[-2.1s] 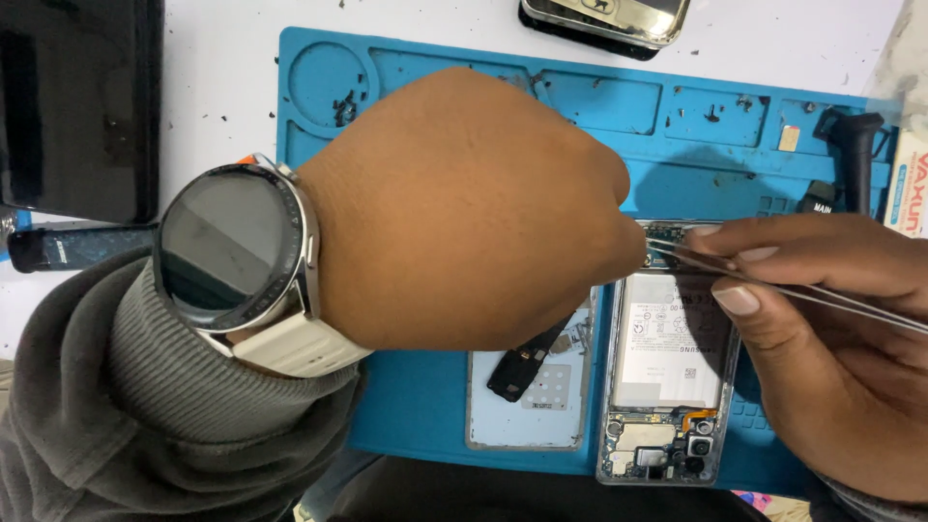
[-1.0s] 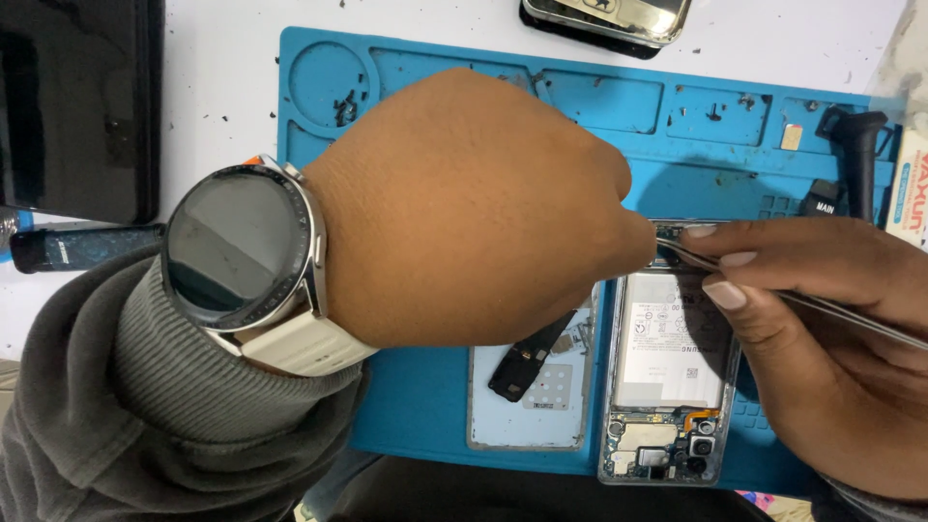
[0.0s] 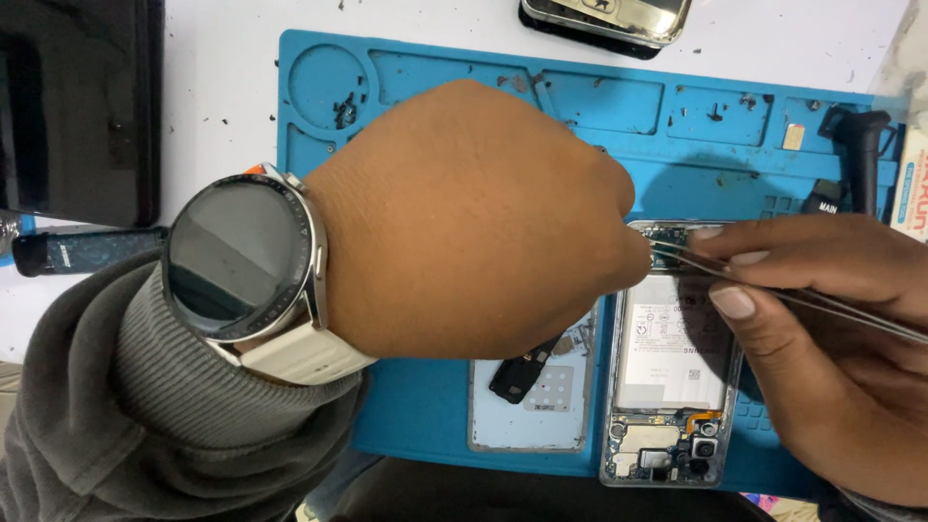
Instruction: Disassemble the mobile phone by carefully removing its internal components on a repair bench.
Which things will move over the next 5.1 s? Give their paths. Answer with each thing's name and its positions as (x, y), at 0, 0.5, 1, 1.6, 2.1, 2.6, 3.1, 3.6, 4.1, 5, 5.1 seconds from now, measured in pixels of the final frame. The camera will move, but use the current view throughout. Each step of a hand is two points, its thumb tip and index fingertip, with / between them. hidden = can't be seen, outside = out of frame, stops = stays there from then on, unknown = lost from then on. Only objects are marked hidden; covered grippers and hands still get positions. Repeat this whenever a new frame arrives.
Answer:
curved metal tweezers: (800, 296) (796, 290) (804, 284) (805, 236) (798, 213) (809, 208) (815, 221) (824, 218) (819, 218) (814, 225) (812, 226)
left hand: (540, 256)/(517, 280) (549, 268)/(516, 284) (552, 257)/(542, 274) (548, 246)/(539, 266) (567, 236)/(535, 238) (565, 237)/(545, 249) (572, 237)/(554, 244) (580, 244)/(543, 255) (580, 243)/(551, 252) (589, 251)/(554, 254) (588, 248)/(551, 254)
right hand: (729, 280)/(739, 270) (729, 274)/(736, 264) (734, 265)/(744, 259) (759, 237)/(732, 216) (749, 237)/(815, 120) (776, 240)/(844, 110) (766, 239)/(813, 139) (798, 239)/(847, 136) (773, 232)/(818, 148) (765, 240)/(810, 157) (765, 239)/(808, 159)

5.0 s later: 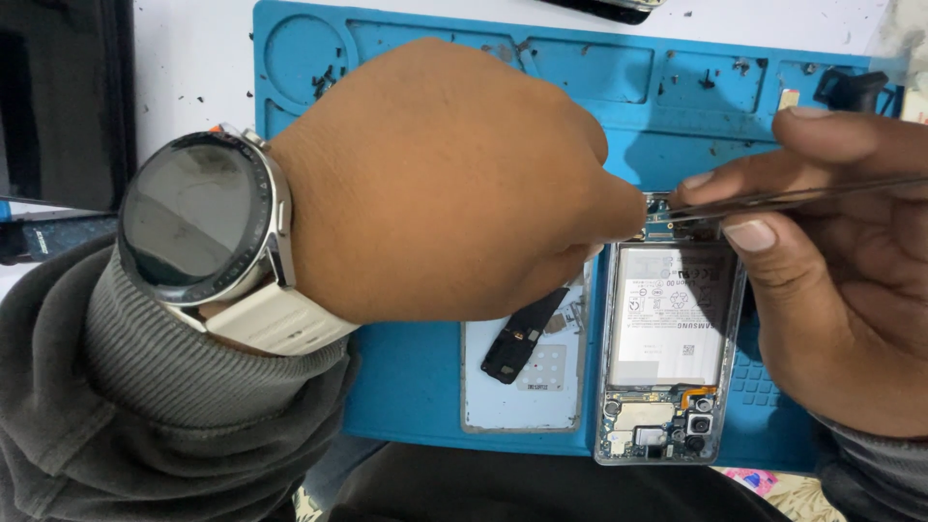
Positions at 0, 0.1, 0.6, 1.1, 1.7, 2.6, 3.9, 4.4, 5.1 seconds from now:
curved metal tweezers: (798, 197) (796, 198) (804, 201) (797, 214) (797, 211) (811, 204) (811, 236) stops
left hand: (573, 230)/(538, 233) (572, 227)/(534, 234) (571, 232)/(546, 234) (565, 228)/(537, 232) (518, 231)/(521, 247) (559, 248)/(544, 246) (543, 241)/(558, 242) (532, 235)/(550, 245) (533, 239)/(552, 246)
right hand: (748, 214)/(793, 126) (749, 213)/(791, 129) (760, 214)/(802, 133) (747, 230)/(785, 148) (753, 228)/(791, 148) (761, 210)/(792, 162) (752, 239)/(745, 222) (762, 237)/(781, 208) (757, 238)/(773, 209)

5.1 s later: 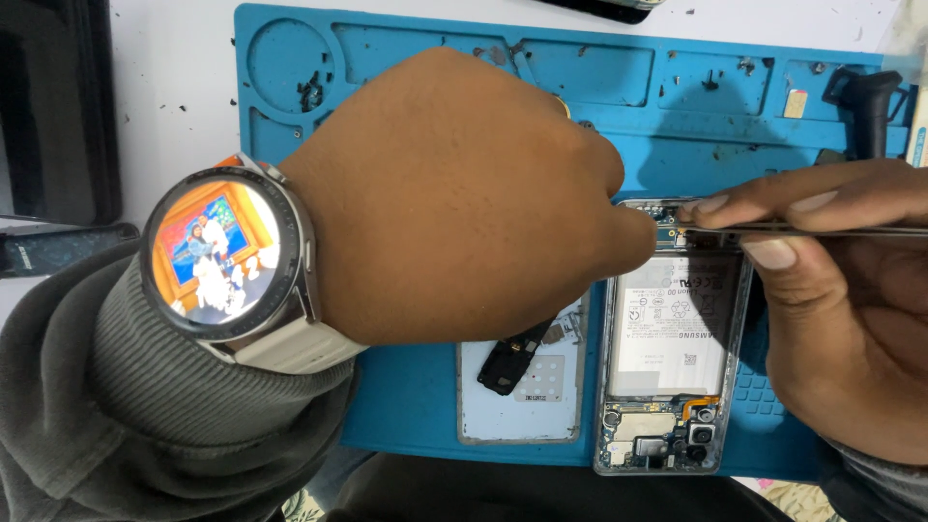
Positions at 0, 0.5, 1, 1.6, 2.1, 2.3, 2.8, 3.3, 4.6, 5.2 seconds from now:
curved metal tweezers: (822, 232) (830, 232) (887, 235) (704, 300) (714, 300) (712, 299) (711, 301) (711, 308) (710, 340) (690, 323)
left hand: (535, 235)/(554, 242) (562, 237)/(561, 237) (568, 232)/(543, 243) (567, 225)/(560, 239) (540, 227)/(568, 235) (539, 223)/(570, 244) (533, 237)/(567, 245) (527, 241)/(557, 258) (505, 260)/(535, 282) (513, 252)/(542, 287)
right hand: (768, 233)/(785, 202) (763, 217)/(735, 219) (881, 298)/(855, 252) (694, 298)/(662, 237) (706, 316)/(681, 234) (687, 305)/(675, 232) (694, 307)/(675, 240) (686, 304)/(673, 244) (697, 346)/(671, 274) (682, 342)/(671, 259)

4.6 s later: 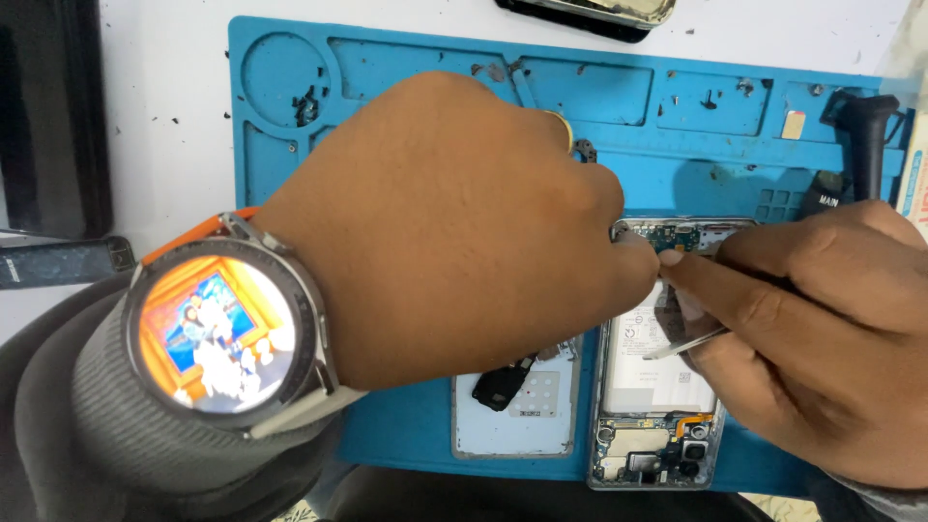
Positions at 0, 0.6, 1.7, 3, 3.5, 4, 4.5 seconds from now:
curved metal tweezers: (708, 338) (688, 321) (691, 333) (701, 341) (700, 332) (821, 336) (820, 244)
left hand: (504, 255)/(534, 278) (512, 248)/(541, 282) (483, 242)/(491, 285) (486, 237)/(460, 290) (477, 236)/(475, 287) (475, 240)/(502, 280) (534, 257)/(518, 282)
right hand: (694, 343)/(669, 271) (679, 339)/(670, 256) (681, 326)/(665, 263) (693, 359)/(665, 269) (692, 302)/(654, 229) (756, 279)/(737, 207) (813, 243)/(810, 203)

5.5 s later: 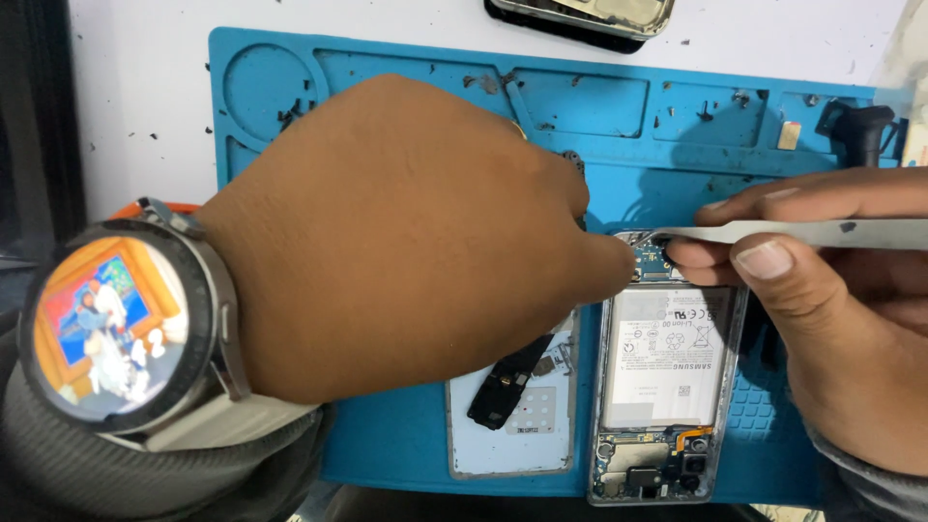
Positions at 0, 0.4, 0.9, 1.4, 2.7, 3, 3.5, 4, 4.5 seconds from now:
curved metal tweezers: (798, 232) (800, 242) (803, 243) (804, 235) (907, 193) (816, 161) (780, 225) stops
opened phone with exposed battery: (667, 368) (667, 368) (667, 368) (667, 368) (667, 368) (667, 368) (667, 368) (633, 360) (613, 349)
left hand: (514, 261)/(536, 279) (494, 263)/(529, 280) (518, 266)/(542, 276) (504, 268)/(525, 283) (523, 261)/(501, 284) (573, 270)/(501, 279) (585, 291)/(555, 265) (571, 294)/(531, 229) (542, 287)/(510, 212)
right hand: (738, 232)/(758, 213) (735, 233)/(733, 232) (732, 232)/(748, 219) (716, 212)/(725, 211) (840, 198)/(852, 213) (760, 236)/(798, 200) (687, 377)/(756, 255) (727, 480)/(773, 257) (875, 449)/(773, 252)

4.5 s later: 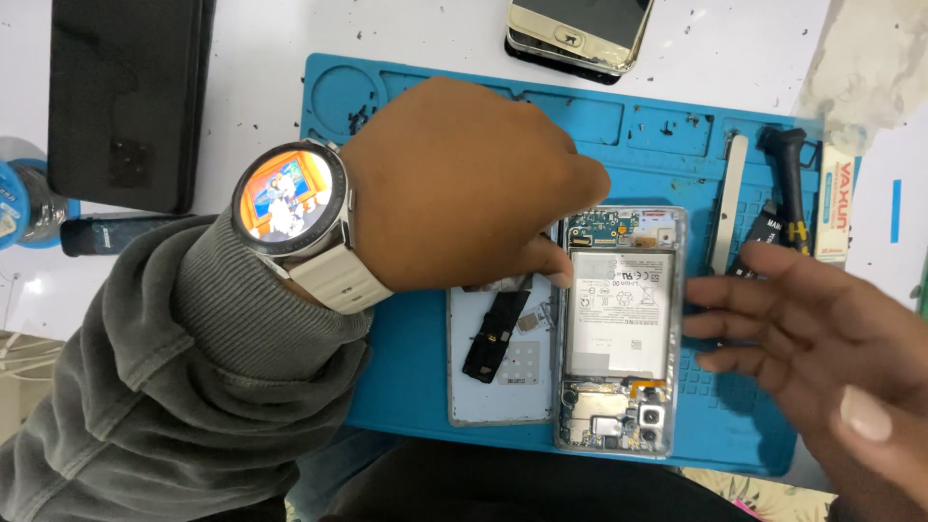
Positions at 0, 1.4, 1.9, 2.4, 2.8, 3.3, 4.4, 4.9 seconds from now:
opened phone with exposed battery: (621, 332) (738, 357) (746, 360) (748, 359) (752, 358) (747, 360) (741, 350) (732, 354)
left hand: (562, 272)/(537, 208) (725, 273)/(757, 280) (709, 277)/(751, 251) (713, 277)/(741, 223) (723, 268)/(752, 217) (716, 269)/(761, 240) (727, 254)/(768, 209) (716, 250)/(778, 226)
right hand: (833, 389)/(754, 250) (763, 370)/(846, 235) (762, 377)/(870, 245) (761, 383)/(884, 251) (764, 381)/(885, 251) (765, 382)/(881, 252) (774, 364)/(886, 222) (776, 364)/(875, 211)

